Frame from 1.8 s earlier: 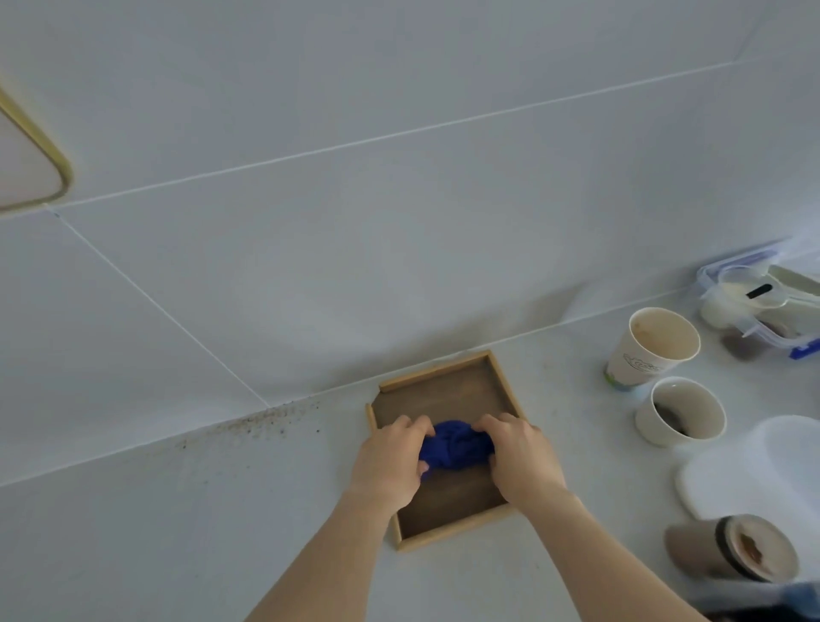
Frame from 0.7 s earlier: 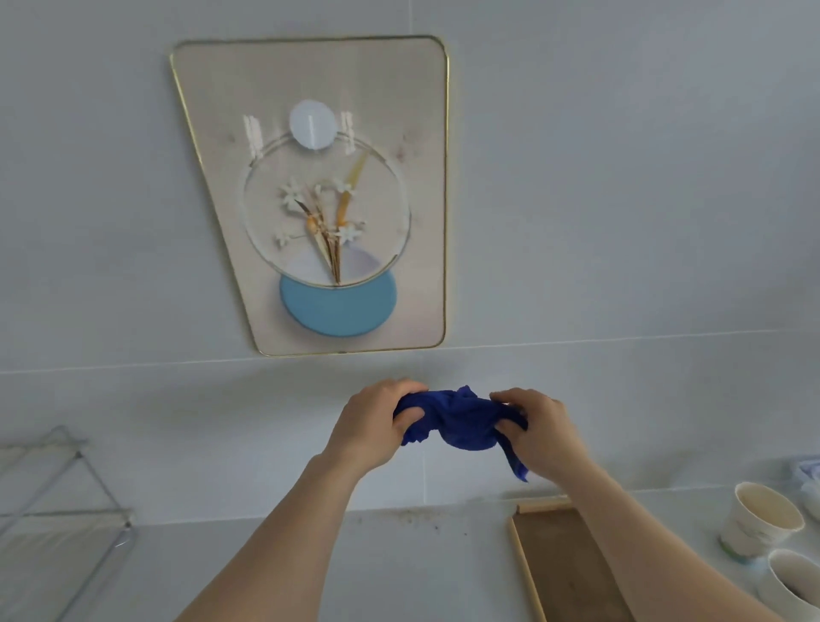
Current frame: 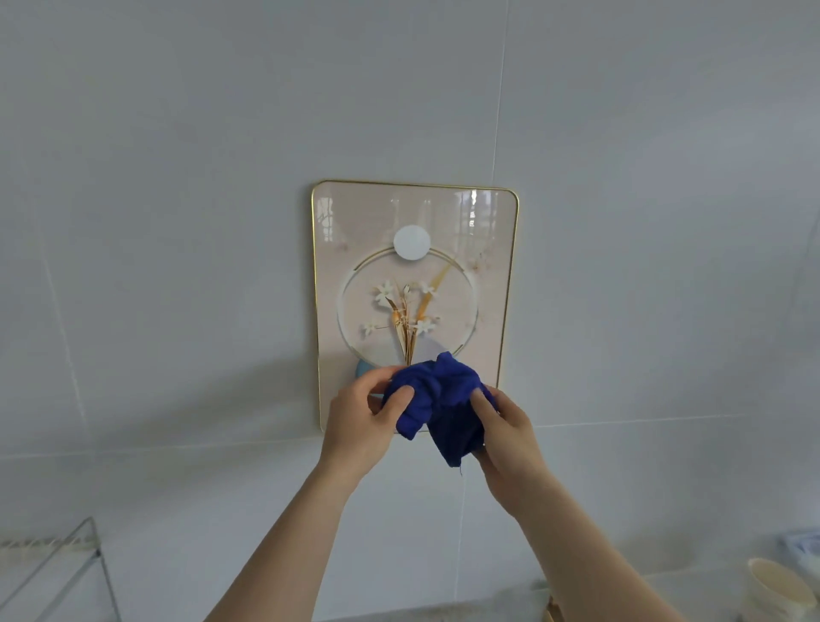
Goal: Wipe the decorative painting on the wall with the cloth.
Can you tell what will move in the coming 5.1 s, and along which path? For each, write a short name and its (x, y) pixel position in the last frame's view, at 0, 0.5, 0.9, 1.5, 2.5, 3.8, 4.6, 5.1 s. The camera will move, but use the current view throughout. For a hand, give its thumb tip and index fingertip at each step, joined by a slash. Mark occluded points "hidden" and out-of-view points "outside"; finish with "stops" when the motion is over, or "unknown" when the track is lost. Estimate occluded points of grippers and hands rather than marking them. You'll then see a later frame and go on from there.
blue cloth: (442, 401) (492, 358) (483, 289) (469, 317) (511, 367) (483, 240) (494, 304) (515, 350)
left hand: (406, 389)/(410, 374) (466, 358)/(471, 339) (452, 328)/(429, 281) (429, 321)/(425, 281) stops
right hand: (474, 397)/(459, 396) (492, 347)/(493, 341) (492, 308)/(495, 267) (469, 334)/(461, 313) (518, 370)/(512, 347) (474, 257)/(471, 232) (513, 326)/(482, 297) (517, 383)/(499, 344)

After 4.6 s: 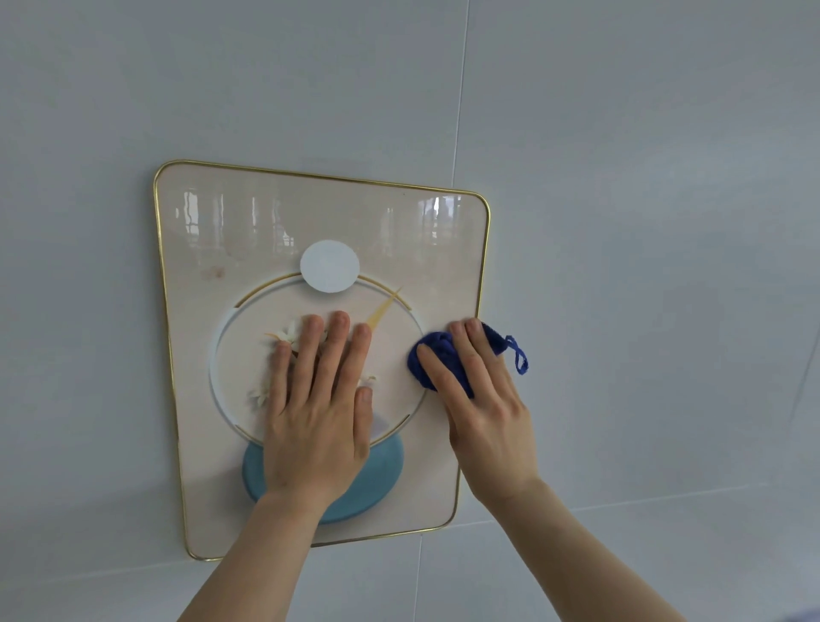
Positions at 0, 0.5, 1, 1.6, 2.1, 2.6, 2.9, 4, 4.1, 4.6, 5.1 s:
blue cloth: (455, 357) (484, 423) (458, 372) (214, 200) (219, 205) (230, 297) (256, 327) (518, 530) (530, 558) outside outside
left hand: (358, 383)/(351, 325) (357, 383)/(349, 324) (319, 383)/(319, 318) (256, 366)/(154, 269) (254, 367)/(158, 270) (256, 377)/(155, 274) (260, 394)/(157, 274) (264, 387)/(159, 279) (260, 392)/(170, 292) outside/(382, 556) outside/(442, 606)
right hand: (481, 387)/(437, 346) (486, 469)/(462, 413) (478, 341)/(460, 292) (221, 228)/(205, 166) (220, 235)/(217, 181) (237, 327)/(210, 289) (271, 354)/(241, 319) (557, 609)/(502, 533) (535, 611)/(505, 551) (443, 589)/(447, 555) outside/(513, 619)

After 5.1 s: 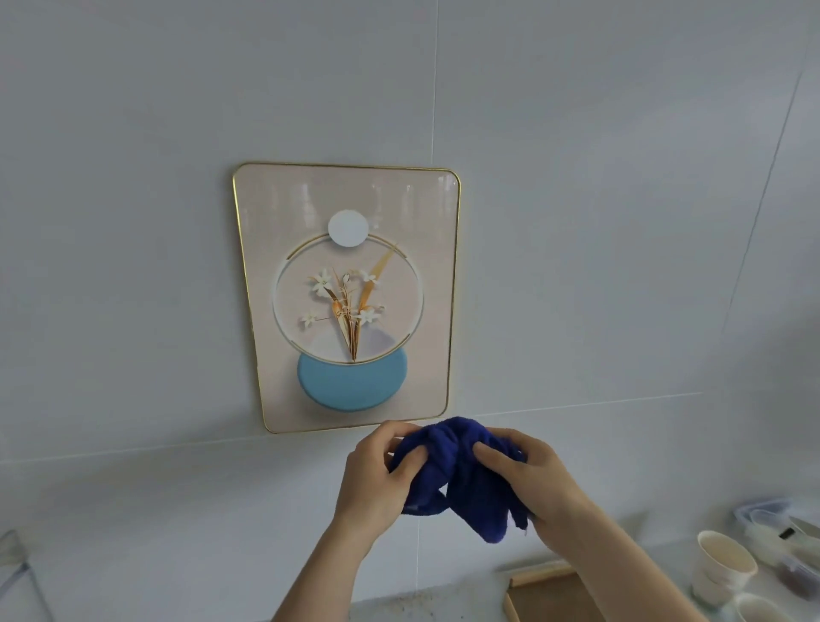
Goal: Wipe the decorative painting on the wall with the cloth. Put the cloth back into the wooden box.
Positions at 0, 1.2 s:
blue cloth: (461, 475) (590, 612)
left hand: (422, 448)/(428, 431) (555, 613)/(561, 594)
right hand: (480, 447)/(473, 441) (620, 607)/(607, 587)

